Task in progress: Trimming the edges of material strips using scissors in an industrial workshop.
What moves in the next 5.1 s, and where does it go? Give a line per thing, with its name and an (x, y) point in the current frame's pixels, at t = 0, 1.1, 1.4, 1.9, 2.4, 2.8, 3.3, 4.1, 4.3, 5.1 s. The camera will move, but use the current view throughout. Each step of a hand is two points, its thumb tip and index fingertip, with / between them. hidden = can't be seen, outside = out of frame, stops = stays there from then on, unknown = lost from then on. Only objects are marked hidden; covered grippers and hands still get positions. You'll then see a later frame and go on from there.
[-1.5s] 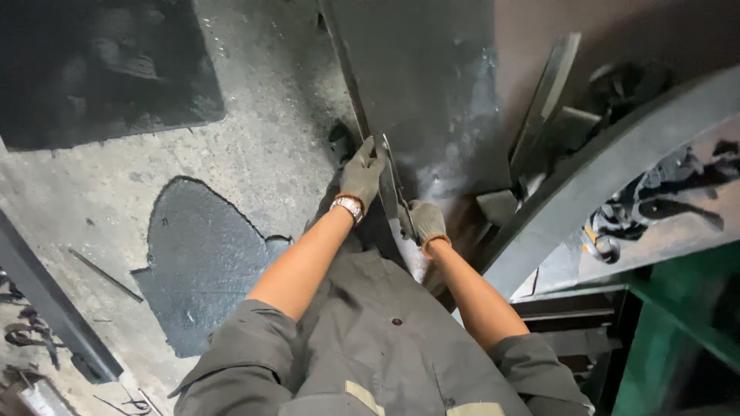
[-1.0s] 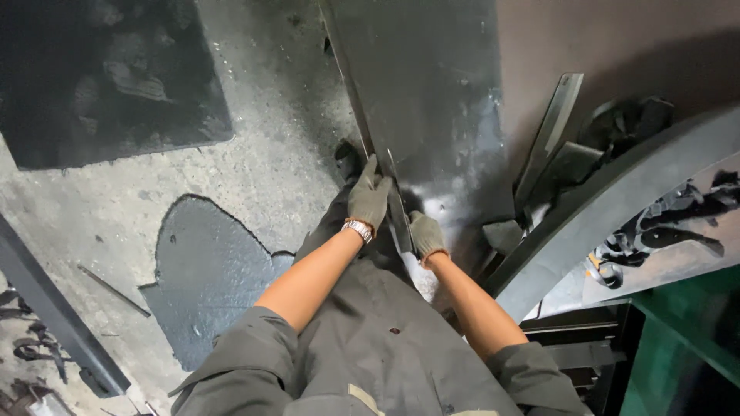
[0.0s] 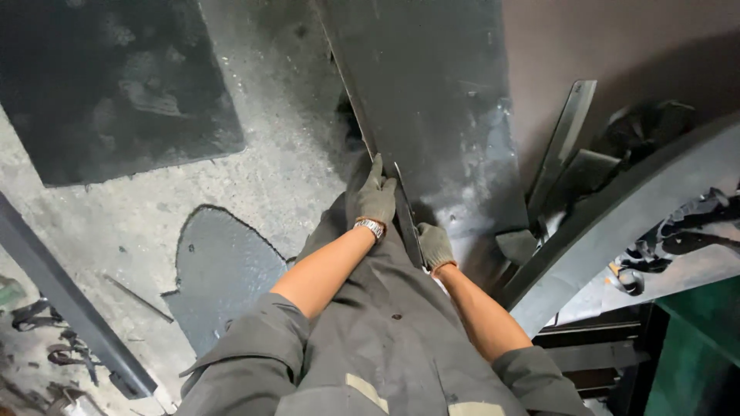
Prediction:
large metal scissors: (408, 210) (398, 183) (397, 180) (389, 153) (386, 156) (385, 155) (382, 128) (374, 127) (375, 124) (369, 93)
long dark rubber strip: (404, 222) (392, 194) (392, 192) (384, 181) (378, 165) (377, 162) (371, 148) (365, 136) (365, 135) (359, 104)
left hand: (391, 183)/(375, 158) (382, 151)/(364, 131) (379, 149)/(363, 128) (378, 147)/(362, 127) (364, 116)/(349, 97) (365, 112)/(351, 93) (364, 108)/(350, 93) (355, 92)/(341, 69) (353, 95)/(341, 71) (349, 71)/(342, 54)
right hand: (408, 230)/(414, 235) (394, 203)/(406, 213) (393, 199)/(406, 212) (391, 179)/(399, 185) (384, 174)/(396, 186) (389, 175)/(397, 181) (382, 151)/(392, 157) (376, 145)/(387, 155) (380, 147)/(389, 155) (368, 109)/(380, 122)

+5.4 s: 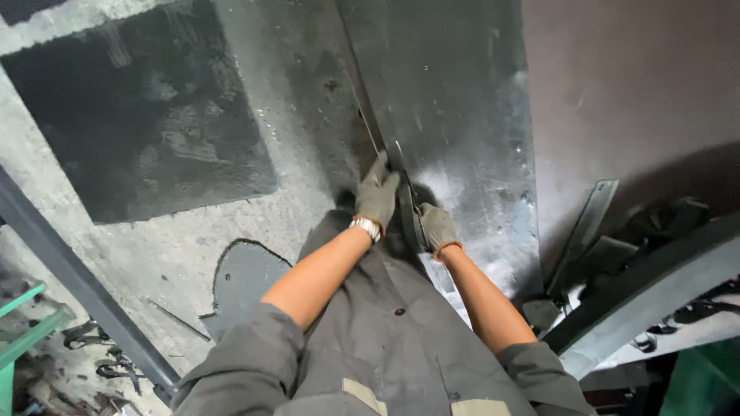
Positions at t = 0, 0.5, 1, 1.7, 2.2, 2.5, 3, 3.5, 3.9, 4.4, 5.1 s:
large metal scissors: (410, 191) (409, 188) (404, 163) (400, 160) (396, 138) (395, 128) (391, 130) (384, 98) (381, 99) (380, 95) (372, 60)
long dark rubber strip: (405, 210) (404, 203) (398, 192) (391, 174) (386, 161) (382, 154) (379, 134) (377, 120) (364, 95) (363, 84) (352, 47)
left hand: (402, 178)/(388, 159) (396, 166)/(379, 144) (393, 164)/(380, 143) (381, 127)/(366, 106) (379, 122)/(367, 107) (376, 114)/(365, 99) (365, 79)/(351, 60) (365, 83)/(355, 65) (355, 35)/(338, 17) (347, 35)/(336, 11) outside
right hand: (410, 208)/(420, 213) (408, 208)/(418, 215) (407, 190)/(415, 195) (396, 179)/(409, 189) (395, 163)/(407, 171) (392, 154)/(405, 161) (387, 151)/(399, 160) (381, 124)/(393, 135) (375, 115)/(392, 129) (384, 117)/(392, 126) (365, 85)/(381, 100)

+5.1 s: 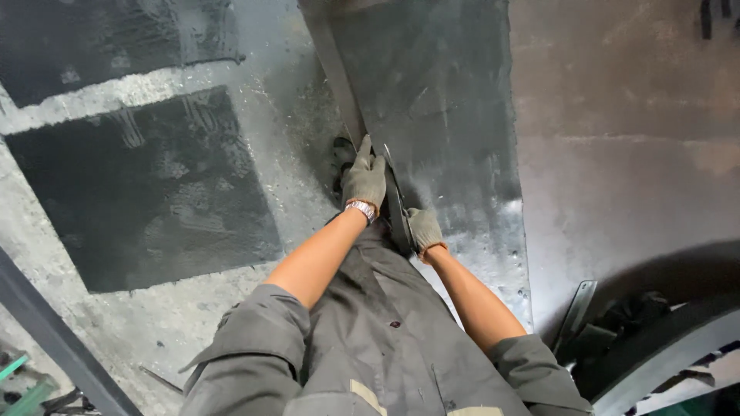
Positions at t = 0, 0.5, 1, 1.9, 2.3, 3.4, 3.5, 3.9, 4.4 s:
large metal scissors: (398, 192) (394, 190) (390, 166) (384, 140) (382, 134) (371, 107) (372, 110) (372, 104) (366, 99)
long dark rubber strip: (393, 206) (391, 196) (393, 194) (381, 167) (373, 137) (362, 114) (363, 117) (363, 107) (355, 97)
left hand: (384, 159)/(367, 140) (378, 153)/(364, 134) (380, 148)/(365, 127) (368, 126)/(355, 107) (359, 93)/(342, 76) (352, 78)/(338, 60) (353, 74)/(337, 56) (344, 51)/(330, 36) (338, 41)/(325, 28)
right hand: (393, 215)/(404, 222) (397, 207)/(404, 214) (388, 184)/(396, 189) (380, 165)/(389, 171) (383, 157)/(390, 164) (364, 130)/(378, 138) (362, 127)/(377, 135) (365, 124)/(377, 134) (364, 117)/(375, 131)

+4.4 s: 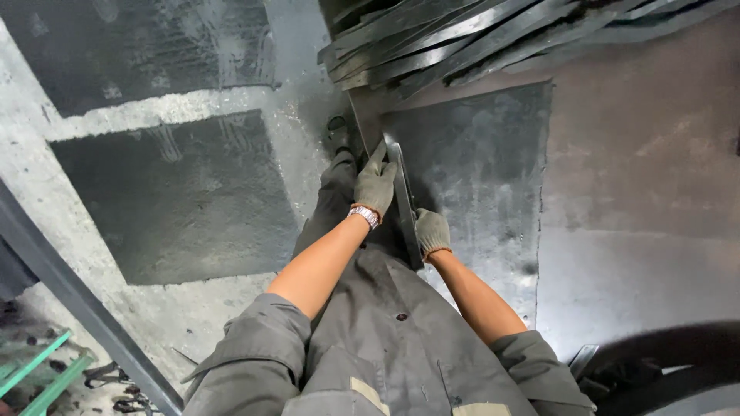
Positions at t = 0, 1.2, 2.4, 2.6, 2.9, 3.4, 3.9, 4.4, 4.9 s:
large metal scissors: (408, 191) (397, 160) (533, 149) outside outside outside outside (496, 153) (491, 159)
long dark rubber strip: (404, 210) (394, 202) (360, 223) (381, 173) (562, 117) outside outside hidden hidden
left hand: (393, 163)/(380, 142) (386, 167)/(375, 145) (365, 188)/(385, 167) (301, 219)/(324, 209) (264, 145)/(279, 138) (269, 32)/(264, 44) (422, 23)/(408, 36) outside outside
right hand: (406, 211)/(414, 218) (401, 183)/(408, 189) (434, 146)/(437, 158) (653, 83)/(601, 97) outside outside outside/(690, 19) (471, 147)/(472, 172) outside

